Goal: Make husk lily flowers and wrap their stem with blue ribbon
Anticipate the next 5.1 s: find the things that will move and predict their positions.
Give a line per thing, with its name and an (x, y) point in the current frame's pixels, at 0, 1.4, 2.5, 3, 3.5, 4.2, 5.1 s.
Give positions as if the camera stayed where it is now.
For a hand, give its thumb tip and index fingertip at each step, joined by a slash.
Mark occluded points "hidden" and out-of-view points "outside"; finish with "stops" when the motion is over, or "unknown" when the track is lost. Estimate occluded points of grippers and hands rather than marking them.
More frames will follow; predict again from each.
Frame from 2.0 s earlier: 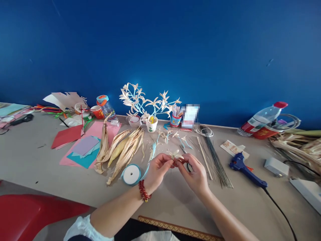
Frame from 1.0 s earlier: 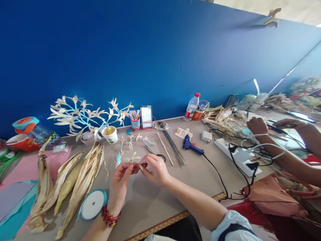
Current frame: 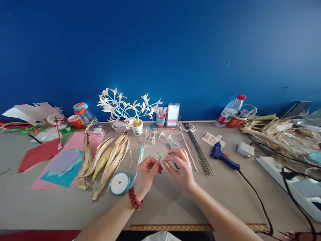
corn husk lily flower: (159, 158) (161, 159) (161, 159) (161, 158) (165, 163) (165, 167) (166, 168)
left hand: (160, 161)/(160, 166) (161, 162)/(160, 168) (161, 162)/(160, 166) (159, 162)/(159, 164) (161, 165)/(163, 166) (162, 168)/(165, 169) (162, 169)/(165, 168)
right hand: (167, 161)/(165, 161) (166, 161)/(163, 160) (167, 161)/(168, 157) (166, 160)/(167, 152) (165, 167)/(165, 162) (166, 170)/(166, 167) (166, 170)/(166, 168)

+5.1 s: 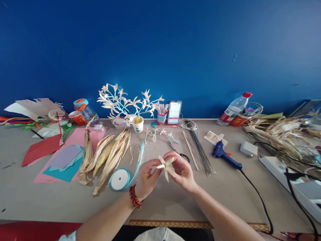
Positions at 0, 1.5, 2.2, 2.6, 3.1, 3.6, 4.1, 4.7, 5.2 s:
corn husk lily flower: (166, 166) (159, 156) (164, 160) (163, 161) (154, 154) (156, 156) (154, 156) (160, 163) (144, 147)
left hand: (162, 167)/(165, 166) (159, 159)/(160, 162) (163, 163)/(163, 166) (161, 164)/(163, 165) (156, 158)/(158, 160) (155, 160)/(155, 160) (155, 160)/(157, 164) (159, 164)/(161, 165) (147, 153)/(148, 157)
right hand: (166, 169)/(166, 166) (170, 156)/(169, 156) (164, 163)/(165, 165) (164, 165)/(164, 163) (182, 147)/(181, 156) (160, 162)/(160, 162) (180, 152)/(182, 162) (162, 169)/(162, 166) (181, 165)/(184, 174)

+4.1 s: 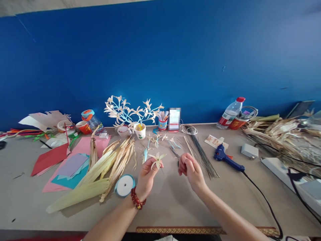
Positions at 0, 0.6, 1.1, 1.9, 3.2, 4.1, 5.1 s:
corn husk lily flower: (157, 160) (163, 167) (147, 152) (153, 150) (146, 157) (157, 163) (167, 162)
left hand: (158, 163)/(160, 168) (162, 168)/(164, 169) (150, 157)/(152, 161) (154, 157)/(155, 162) (147, 164)/(148, 167) (158, 168)/(159, 170) (166, 167)/(166, 172)
right hand: (182, 155)/(184, 166) (165, 172)/(165, 169) (184, 169)/(187, 177) (186, 178)/(194, 187) unknown

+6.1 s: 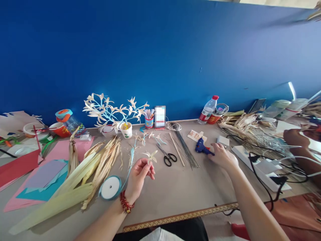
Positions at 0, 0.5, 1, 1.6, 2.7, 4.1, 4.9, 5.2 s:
corn husk lily flower: (150, 157) (149, 155) (149, 156) (167, 145) (163, 156) (185, 156) (145, 150) (144, 151)
blue hot glue gun: (204, 148) (206, 142) (205, 147) (202, 154) (188, 141) (232, 154) (166, 174) (159, 169)
small glue-stained cardboard piece: (197, 136) (195, 134) (192, 136) (188, 140) (180, 127) (188, 157) (184, 157) (184, 157)
left hand: (150, 162)/(150, 166) (149, 161)/(149, 164) (148, 161)/(149, 164) (169, 149)/(169, 152) (162, 160)/(164, 163) (179, 159)/(181, 161) (146, 156)/(146, 160) (145, 157)/(145, 161)

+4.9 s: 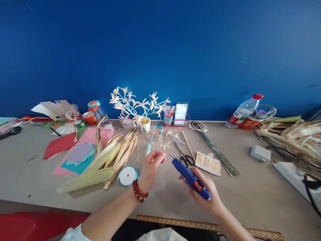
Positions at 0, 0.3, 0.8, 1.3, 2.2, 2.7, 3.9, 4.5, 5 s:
corn husk lily flower: (164, 147) (163, 148) (161, 148) (162, 149) (161, 149) (161, 149) (162, 149) (169, 155) (96, 134)
blue hot glue gun: (191, 178) (186, 174) (187, 175) (187, 175) (187, 176) (186, 177) (189, 174) (216, 166) (213, 172)
left hand: (164, 154)/(164, 158) (163, 155)/(163, 159) (162, 156)/(163, 159) (163, 156)/(163, 160) (162, 156)/(162, 160) (162, 157)/(162, 159) (163, 158)/(163, 160) (168, 162)/(168, 163) (110, 139)/(105, 138)
right hand: (187, 184)/(185, 179) (183, 179)/(183, 177) (182, 180)/(184, 178) (184, 181)/(186, 180) (184, 181)/(186, 182) (185, 181)/(186, 182) (188, 180)/(191, 182) (221, 174)/(221, 167) (224, 181)/(220, 170)

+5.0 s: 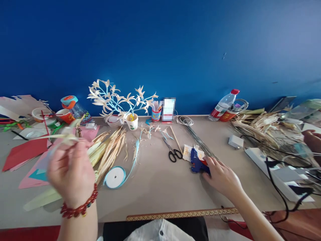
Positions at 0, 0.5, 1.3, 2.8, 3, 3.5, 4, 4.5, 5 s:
corn husk lily flower: (68, 137) (92, 141) (104, 143) (126, 155) (121, 155) (145, 142) (146, 137) (152, 139) (123, 134)
blue ribbon on white spool: (115, 177) (115, 177) (115, 177) (135, 159) (135, 160) (141, 178) (149, 163) (154, 178) (148, 177)
left hand: (87, 143)/(80, 141) (96, 148)/(97, 146) (107, 151)/(107, 151) (128, 164)/(129, 165) (124, 163)/(125, 165) (149, 151)/(149, 152) (149, 145)/(149, 146) (156, 147)/(156, 150) (125, 141)/(124, 144)
right hand: (208, 170)/(204, 161) (164, 176)/(157, 177) (127, 189)/(118, 181) (137, 144)/(141, 146) (136, 144)/(139, 145) (155, 157)/(157, 152) (165, 144)/(168, 145) (164, 148)/(167, 149) (168, 144)/(171, 146)

